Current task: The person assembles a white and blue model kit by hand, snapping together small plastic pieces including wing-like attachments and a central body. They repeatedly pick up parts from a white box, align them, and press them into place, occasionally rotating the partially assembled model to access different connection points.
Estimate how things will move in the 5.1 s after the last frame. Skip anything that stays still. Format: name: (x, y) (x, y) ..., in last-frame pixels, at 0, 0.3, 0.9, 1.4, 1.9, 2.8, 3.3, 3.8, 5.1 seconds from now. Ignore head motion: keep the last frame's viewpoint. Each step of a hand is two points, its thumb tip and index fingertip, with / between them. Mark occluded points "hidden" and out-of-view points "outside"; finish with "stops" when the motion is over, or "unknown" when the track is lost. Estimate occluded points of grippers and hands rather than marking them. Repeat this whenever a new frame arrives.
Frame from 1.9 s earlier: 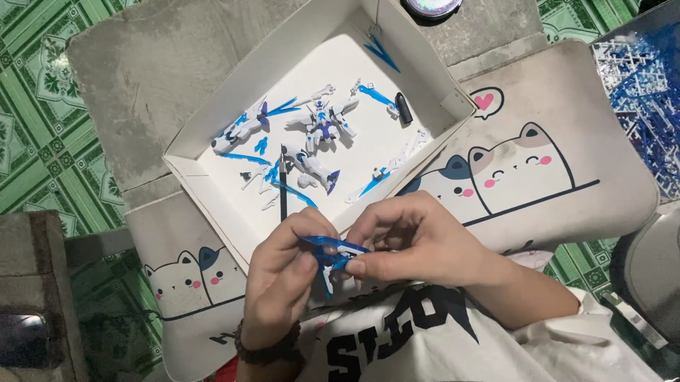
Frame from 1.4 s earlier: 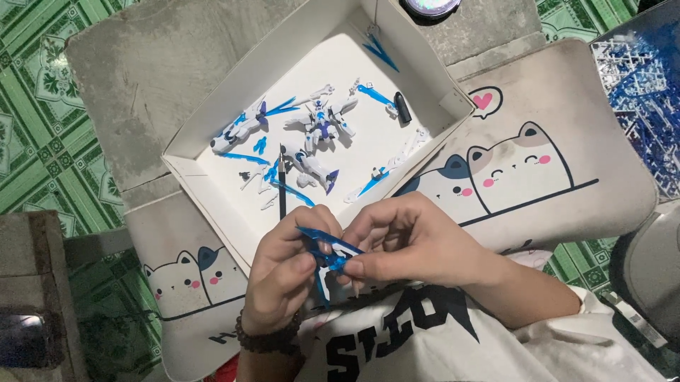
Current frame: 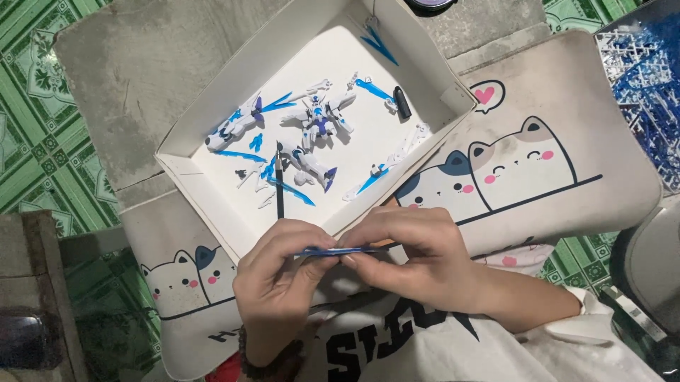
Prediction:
blue and white model wing assembly: (335, 251) (329, 262) (324, 248) (332, 246) (341, 265) (343, 273) (343, 282) (343, 286) (362, 258)
left hand: (338, 258)/(328, 246) (338, 259)/(328, 249) (330, 246)/(322, 238) (303, 271)/(266, 216) (336, 263)/(336, 256) (341, 269)/(331, 268) (337, 275)/(334, 276) (345, 275)/(332, 276) (350, 261)/(345, 255)
right hand: (351, 267)/(346, 251) (350, 273)/(346, 258) (349, 259)/(341, 243) (355, 253)/(349, 237) (362, 252)/(344, 230) (359, 272)/(348, 258) (356, 274)/(346, 259) (361, 277)/(352, 274) (362, 256)/(358, 258)

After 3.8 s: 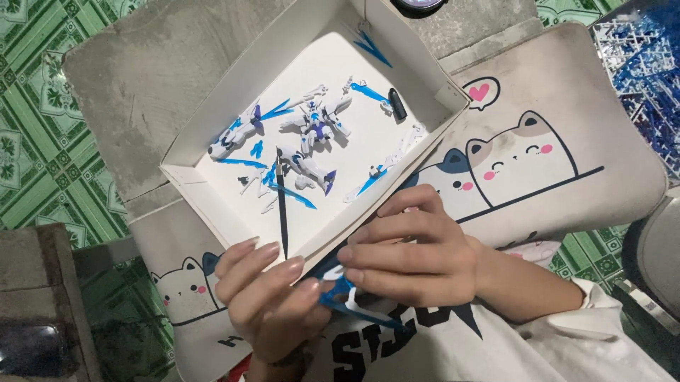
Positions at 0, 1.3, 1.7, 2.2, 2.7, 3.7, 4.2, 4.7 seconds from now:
blue and white model wing assembly: (340, 286) (358, 259) (344, 266) (335, 259) (334, 238) stops
left hand: (343, 276)/(329, 277) (348, 262)/(342, 256) (336, 256)/(335, 265) (341, 266)/(315, 232) (327, 256)/(327, 242) (310, 245)/(314, 227) (316, 239)/(318, 230) (326, 240)/(328, 246)
right hand: (356, 277)/(347, 274) (357, 256)/(353, 259) (368, 274)/(358, 268) (354, 258)/(351, 248) (351, 253)/(352, 264) (345, 262)/(330, 251) (351, 246)/(339, 250) (354, 243)/(354, 253)

